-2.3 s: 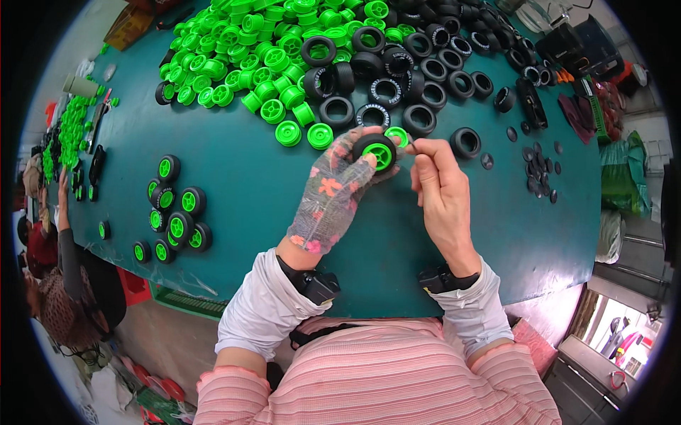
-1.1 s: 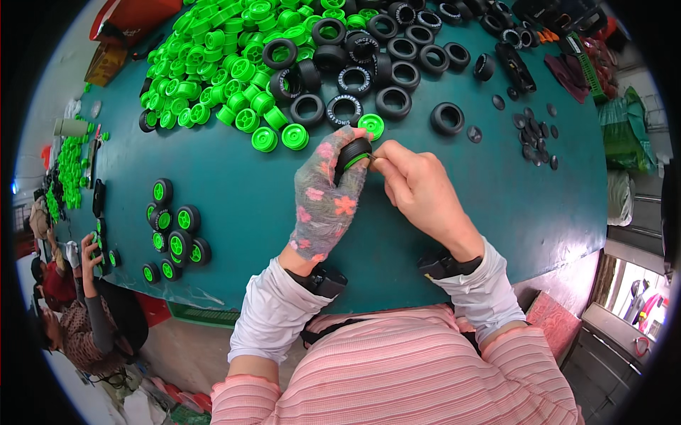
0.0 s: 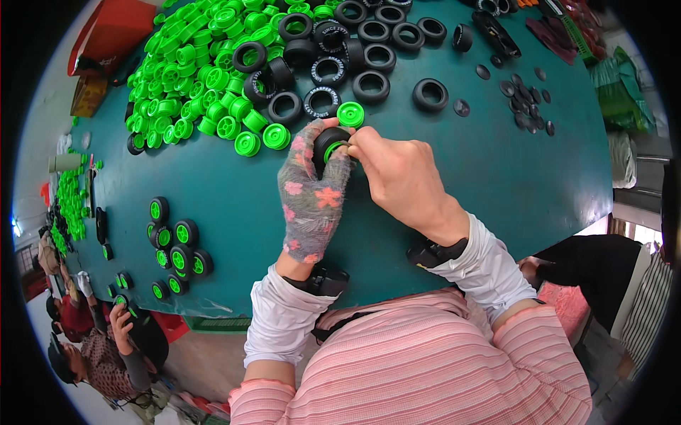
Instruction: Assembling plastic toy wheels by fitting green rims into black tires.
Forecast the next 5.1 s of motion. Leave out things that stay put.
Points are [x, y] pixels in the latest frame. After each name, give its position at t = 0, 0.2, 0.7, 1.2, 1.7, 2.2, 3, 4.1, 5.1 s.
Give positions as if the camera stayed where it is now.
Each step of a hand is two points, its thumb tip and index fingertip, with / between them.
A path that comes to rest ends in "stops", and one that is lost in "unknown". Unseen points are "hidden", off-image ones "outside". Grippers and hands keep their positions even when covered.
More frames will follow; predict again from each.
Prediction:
black toy wheel with green rim: [332, 148] [335, 150] [335, 151] [341, 147] [344, 144] [344, 142] [345, 143] [348, 142] [332, 150]
yellow-handled screwdriver: [347, 146] [345, 150] hidden hidden hidden hidden hidden [404, 172] [416, 161]
left hand: [345, 149]/[336, 122] [345, 154]/[340, 126] [353, 158]/[343, 127] [350, 152]/[338, 120] [357, 153]/[340, 120] [358, 152]/[340, 117] [360, 152]/[337, 117] [364, 171]/[332, 111] [307, 136]/[344, 117]
right hand: [359, 153]/[363, 149] [362, 158]/[363, 150] [367, 163]/[353, 133] [365, 154]/[356, 130] [369, 152]/[362, 126] [366, 147]/[358, 120] [373, 154]/[360, 116] [367, 133]/[362, 136] [389, 109]/[384, 134]

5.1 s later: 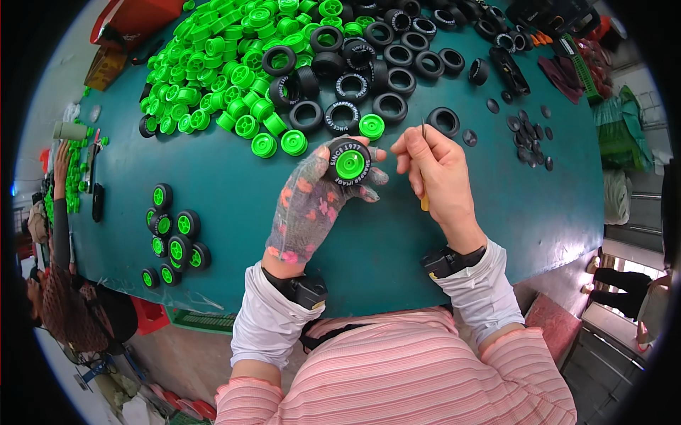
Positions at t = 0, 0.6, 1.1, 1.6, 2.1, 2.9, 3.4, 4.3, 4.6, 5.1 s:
black toy wheel with green rim: [349, 163] [330, 176] [329, 176] [361, 169] [346, 164] [341, 191] [354, 166] [359, 162] [362, 162] [365, 170]
yellow-handled screwdriver: [425, 183] [417, 183] [411, 173] [411, 177] [410, 181] [407, 184] [407, 191] [415, 181] [416, 176] [414, 204]
left hand: [329, 146]/[363, 133] [304, 135]/[340, 142] [296, 143]/[336, 158] [325, 157]/[362, 131] [303, 149]/[356, 134] [328, 156]/[355, 164] [385, 197]/[342, 122] [373, 195]/[346, 124] [379, 195]/[356, 130] [397, 187]/[375, 131]
right hand: [406, 131]/[397, 154] [399, 137]/[390, 156] [370, 174]/[377, 155] [354, 196]/[377, 151] [354, 198]/[378, 145] [357, 188]/[373, 157] [377, 164]/[368, 159] [377, 170]/[376, 152] [381, 163]/[378, 148] [391, 160]/[388, 153]

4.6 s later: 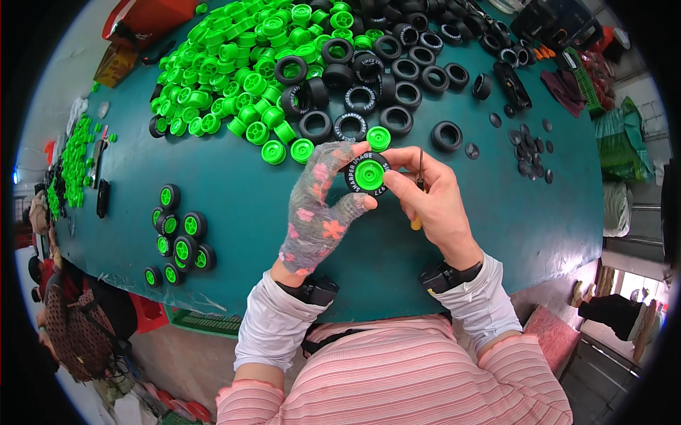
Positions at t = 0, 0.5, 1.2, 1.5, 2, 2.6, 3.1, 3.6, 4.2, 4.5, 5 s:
black toy wheel with green rim: [368, 174] [371, 182] [246, 196] [211, 202] stops
yellow-handled screwdriver: [419, 189] [416, 216] [428, 211] [434, 208] [444, 204] [414, 186] hidden hidden hidden [407, 187] [411, 185]
black tire with white lettering: [350, 127] [350, 127] [350, 127] [354, 135] [364, 160] [359, 174] [364, 176] stops
green plastic rim: [378, 138] [378, 138] [378, 138] [382, 157] [417, 145] [373, 174] [372, 180] [365, 180] [359, 170] [365, 183] [366, 180]
left hand: [383, 207]/[363, 144] [401, 200]/[381, 146] [263, 180]/[250, 145] [351, 153]/[359, 116] [352, 155]/[363, 141] [341, 162]/[364, 150] [371, 180]/[370, 159] [373, 180]/[374, 159] [360, 176]/[358, 151] [369, 186]/[357, 153] [373, 184]/[359, 165]
right hand: [386, 176]/[383, 161] [396, 173]/[392, 166] [392, 166]/[397, 137] [376, 173]/[387, 144] [411, 158]/[408, 136] [377, 187]/[378, 159] [369, 197]/[377, 163] [382, 191]/[389, 159] [372, 193]/[379, 169] [372, 184]/[375, 162] [373, 181]/[379, 161]

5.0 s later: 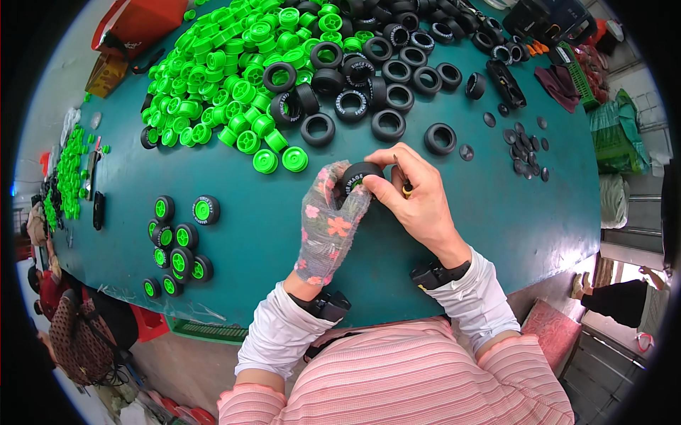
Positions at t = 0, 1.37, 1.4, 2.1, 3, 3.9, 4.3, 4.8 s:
yellow-handled screwdriver: [406, 188] [402, 187] [402, 187] [399, 189] [400, 176] [404, 175] [412, 182] [408, 181]
left hand: [368, 187]/[354, 168] [357, 182]/[348, 155] [358, 184]/[349, 156] [356, 183]/[352, 160] [358, 180]/[353, 160] [357, 175]/[357, 158] [358, 181]/[358, 162] [348, 173]/[352, 161]
right hand: [368, 184]/[374, 164] [366, 183]/[375, 169] [366, 183]/[375, 169] [366, 182]/[375, 170] [367, 181]/[371, 175] [374, 172]/[377, 167] [376, 177]/[380, 165] [372, 188]/[372, 167]

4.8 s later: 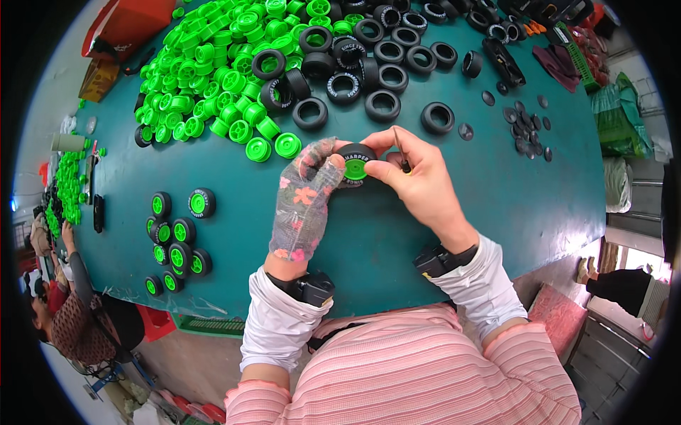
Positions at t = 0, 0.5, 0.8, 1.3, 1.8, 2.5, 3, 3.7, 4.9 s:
yellow-handled screwdriver: [404, 163] [368, 157] [360, 159] [363, 163] [360, 165] [361, 161] [352, 166] hidden hidden
black tire with white lettering: [355, 166] [339, 155] [338, 157] [342, 162] [344, 163] [341, 161] [344, 168] [351, 161] [355, 158]
green plastic rim: [355, 168] [339, 156] [339, 161] [345, 166] [347, 167] [344, 164] [345, 172] [353, 166] [357, 161]
left hand: [341, 157]/[346, 145] [350, 168]/[333, 125] [348, 163]/[339, 131] [356, 168]/[346, 136] [358, 168]/[350, 139] [354, 166]/[345, 137] [355, 173]/[350, 144] [359, 170]/[352, 144] [365, 166]/[351, 134]
right hand: [367, 171]/[366, 150] [369, 162]/[373, 164] [365, 169]/[375, 173] [366, 172]/[376, 179] [370, 172]/[375, 170] [366, 171]/[376, 175] [373, 177]/[372, 172] [380, 175]/[371, 145] [379, 169]/[373, 141]

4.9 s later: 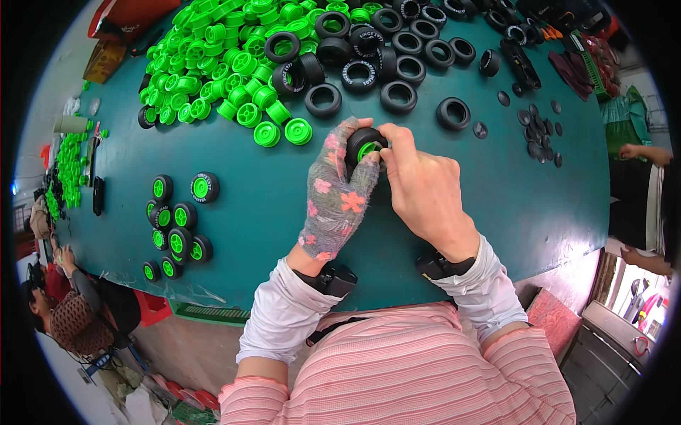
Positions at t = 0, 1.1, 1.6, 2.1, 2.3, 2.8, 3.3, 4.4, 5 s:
yellow-handled screwdriver: hidden hidden [416, 160] [415, 181] [417, 181] [416, 180] [416, 180] [419, 180] [411, 164]
black tire with white lettering: [366, 149] [367, 149] [364, 154] [366, 156] [367, 152] [368, 157] [365, 163] [369, 146] [364, 161]
green plastic rim: [368, 152] [371, 154] [366, 156] [367, 157] [368, 152] [368, 159] [366, 163] [370, 148] [366, 169]
left hand: [375, 158]/[362, 123] [378, 165]/[368, 130] [372, 156]/[362, 129] [354, 142]/[363, 138] [345, 138]/[356, 133] [354, 142]/[357, 137] [347, 140]/[355, 141] [354, 146]/[356, 137] [359, 150]/[358, 135]
right hand: [390, 161]/[386, 132] [388, 169]/[381, 132] [379, 153]/[385, 140] [381, 145]/[381, 152] [383, 143]/[379, 151] [385, 141]/[381, 146] [382, 149]/[377, 154] [390, 140]/[382, 149] [373, 160]/[374, 155]

